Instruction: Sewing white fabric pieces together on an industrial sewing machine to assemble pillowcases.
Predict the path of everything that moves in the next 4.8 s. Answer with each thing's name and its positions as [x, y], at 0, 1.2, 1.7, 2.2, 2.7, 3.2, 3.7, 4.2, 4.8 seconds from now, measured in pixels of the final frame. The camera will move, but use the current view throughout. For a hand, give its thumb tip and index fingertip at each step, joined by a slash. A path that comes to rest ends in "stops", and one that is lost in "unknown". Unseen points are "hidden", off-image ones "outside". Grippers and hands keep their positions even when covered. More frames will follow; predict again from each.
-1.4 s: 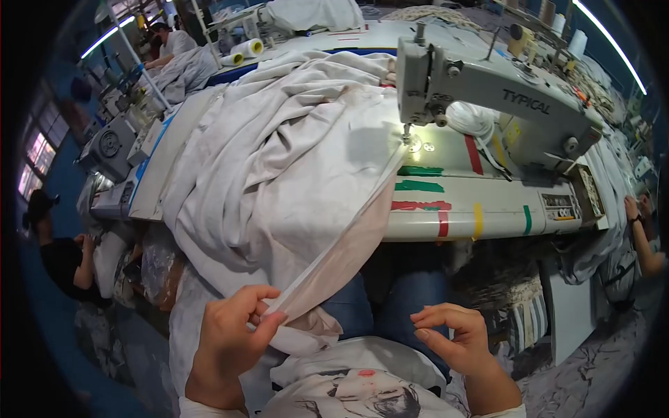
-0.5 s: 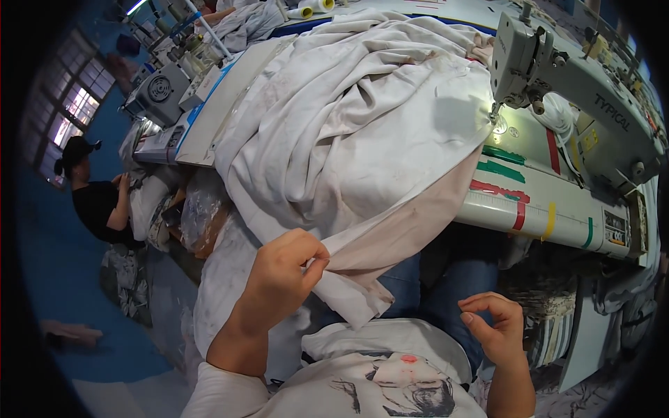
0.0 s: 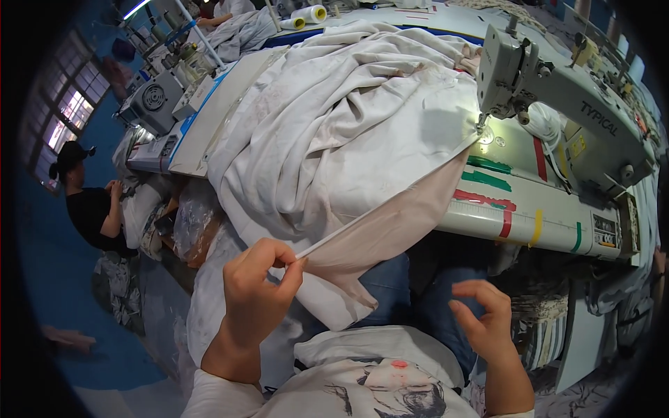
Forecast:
large white fabric with pale pink underside: [340, 157] [384, 123] [394, 105] [404, 116] [384, 125] [341, 179] [347, 159] [394, 156] [386, 185]
left hand: [298, 261]/[291, 261] [469, 106]/[467, 104] [462, 75]/[460, 75] [462, 90]/[455, 82] [440, 132]/[451, 104] [350, 301]/[343, 284] [302, 279]/[301, 280] [410, 412]/[419, 384] outside
right hand: [453, 306]/[455, 294] [456, 304]/[453, 301] [474, 214]/[468, 213] [479, 223]/[474, 203] [473, 249]/[473, 236] [407, 318]/[411, 312] [371, 289]/[370, 293] [403, 378]/[397, 354] outside

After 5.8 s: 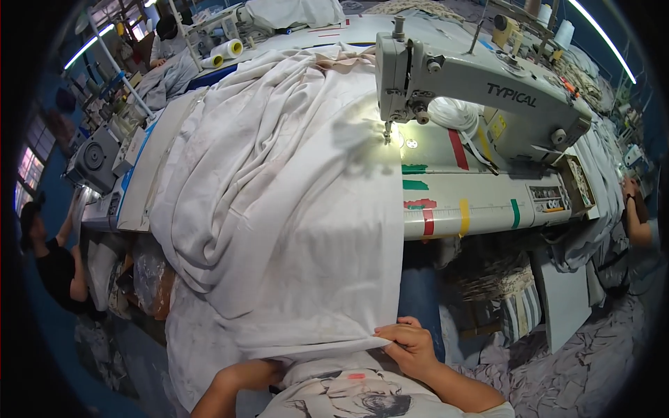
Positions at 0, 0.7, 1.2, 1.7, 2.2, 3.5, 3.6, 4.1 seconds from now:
large white fabric with pale pink underside: [287, 193] [293, 151] [306, 134] [314, 135] [300, 156] [254, 203] [255, 199] [252, 214]
left hand: [279, 379]/[284, 368] [307, 176]/[313, 155] [319, 141]/[319, 122] [317, 115]/[317, 103] [317, 95]/[314, 90] [264, 309]/[263, 298] [218, 308]/[224, 301] [218, 320]/[231, 325]
right hand: [384, 345]/[378, 338] [398, 318]/[392, 320] [400, 269]/[394, 268] [386, 216]/[380, 214] [374, 238]/[369, 225] [313, 328]/[312, 322] [316, 329]/[315, 324] [303, 349]/[299, 346]

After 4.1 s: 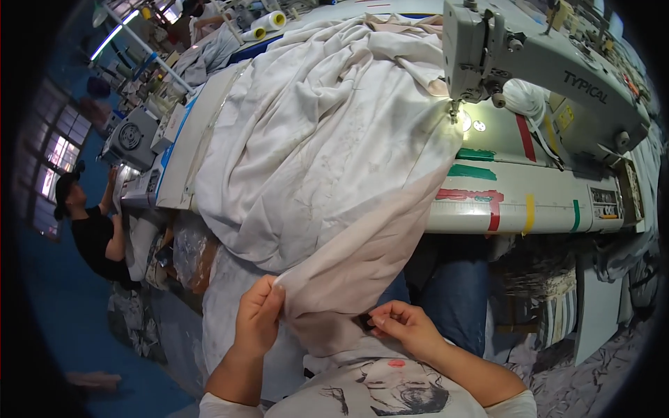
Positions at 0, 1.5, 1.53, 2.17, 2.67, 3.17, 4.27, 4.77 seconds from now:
large white fabric with pale pink underside: [324, 167] [306, 183] [304, 180] [341, 174] [334, 155] [348, 125] [371, 104] [363, 116]
left hand: [284, 288]/[298, 294] [291, 326]/[280, 332] [295, 335]/[284, 340] [319, 349]/[333, 343] [426, 151]/[417, 122] [446, 86]/[445, 83] [409, 67]/[406, 60] [397, 59]/[388, 47]
right hand: [375, 320]/[370, 318] [369, 317]/[364, 300] [360, 322]/[351, 304] [426, 347]/[418, 340] [435, 353]/[430, 347] [449, 323]/[442, 324] [456, 210]/[448, 198] [451, 215]/[439, 199]

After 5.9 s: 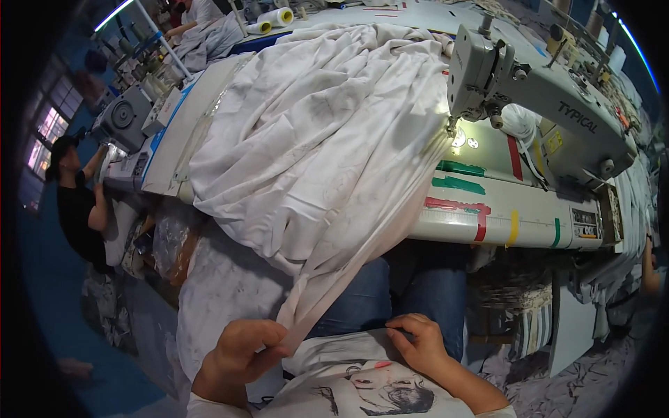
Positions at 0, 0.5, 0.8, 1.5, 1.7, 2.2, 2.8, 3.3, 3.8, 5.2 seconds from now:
large white fabric with pale pink underside: [324, 157] [322, 190] [334, 184] [363, 196] [369, 193] [367, 205] [333, 186] [317, 164] [291, 142] [339, 160]
left hand: [295, 350]/[274, 341] [365, 375]/[359, 367] [367, 300]/[363, 280] [403, 409]/[414, 401] outside outside [204, 325]/[207, 319] [176, 286]/[175, 277] [148, 225]/[145, 224] [315, 314]/[329, 274]
right hand: [392, 332]/[392, 326] [393, 333]/[387, 332] [390, 332]/[389, 331] outside outside outside [374, 400]/[369, 394] [372, 357]/[371, 354] [358, 264]/[356, 251] [406, 323]/[400, 318]

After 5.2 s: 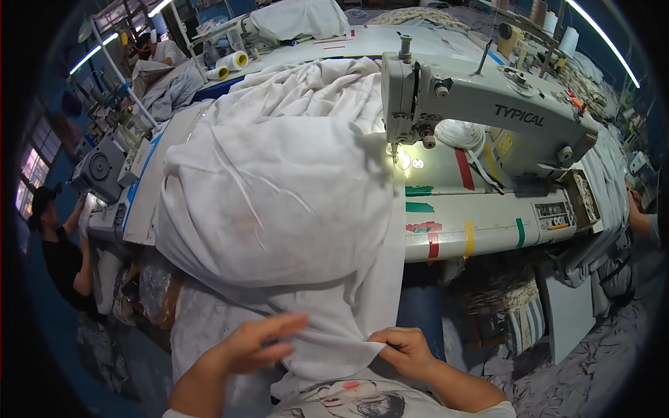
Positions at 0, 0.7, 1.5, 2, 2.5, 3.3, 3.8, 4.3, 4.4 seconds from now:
large white fabric with pale pink underside: [287, 204] [290, 176] [313, 142] [305, 143] [314, 158] [309, 162] [298, 176] [311, 167] [316, 160]
left hand: [285, 348]/[292, 311] [382, 142]/[384, 131] [374, 110]/[378, 101] [370, 92]/[371, 89] [311, 132]/[308, 125] [276, 133]/[272, 127] [222, 207]/[216, 193] [306, 199]/[301, 166] [305, 186]/[298, 157]
right hand: [376, 347]/[369, 343] [397, 351]/[391, 349] [396, 292]/[387, 289] [381, 249]/[372, 243] [390, 258]/[380, 250] [386, 238]/[386, 232] [404, 270]/[392, 255] [406, 272]/[396, 259] [404, 263]/[396, 249]

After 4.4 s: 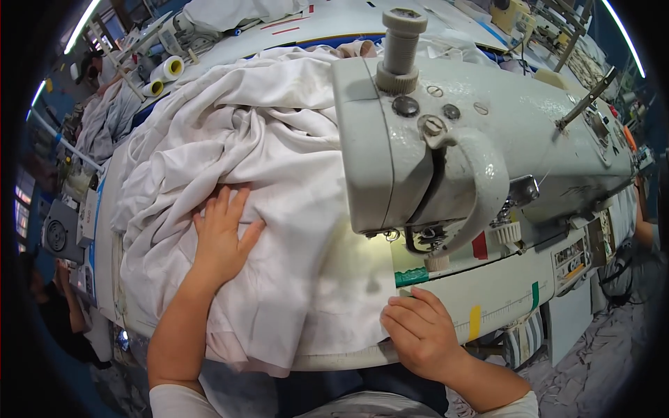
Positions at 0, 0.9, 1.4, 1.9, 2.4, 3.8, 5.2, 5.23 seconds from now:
large white fabric with pale pink underside: [261, 204] [245, 176] [242, 170] [232, 185] [228, 252] [255, 262] [222, 286] [222, 286]
narrow white ribbon strip: hidden hidden hidden hidden hidden [487, 203] [484, 267] [485, 261]
left hand: [258, 228]/[243, 191] [352, 285]/[360, 263] [352, 267]/[359, 240] [166, 322]/[164, 318] [330, 296]/[324, 247] [146, 115]/[154, 116] [474, 228]/[465, 221] [478, 220]/[469, 213]
right hand: [396, 331]/[384, 319] [397, 287]/[384, 263] [388, 281]/[388, 259] [291, 338]/[271, 318] outside [482, 202]/[487, 194] [494, 299]/[499, 291] [499, 299]/[503, 292]

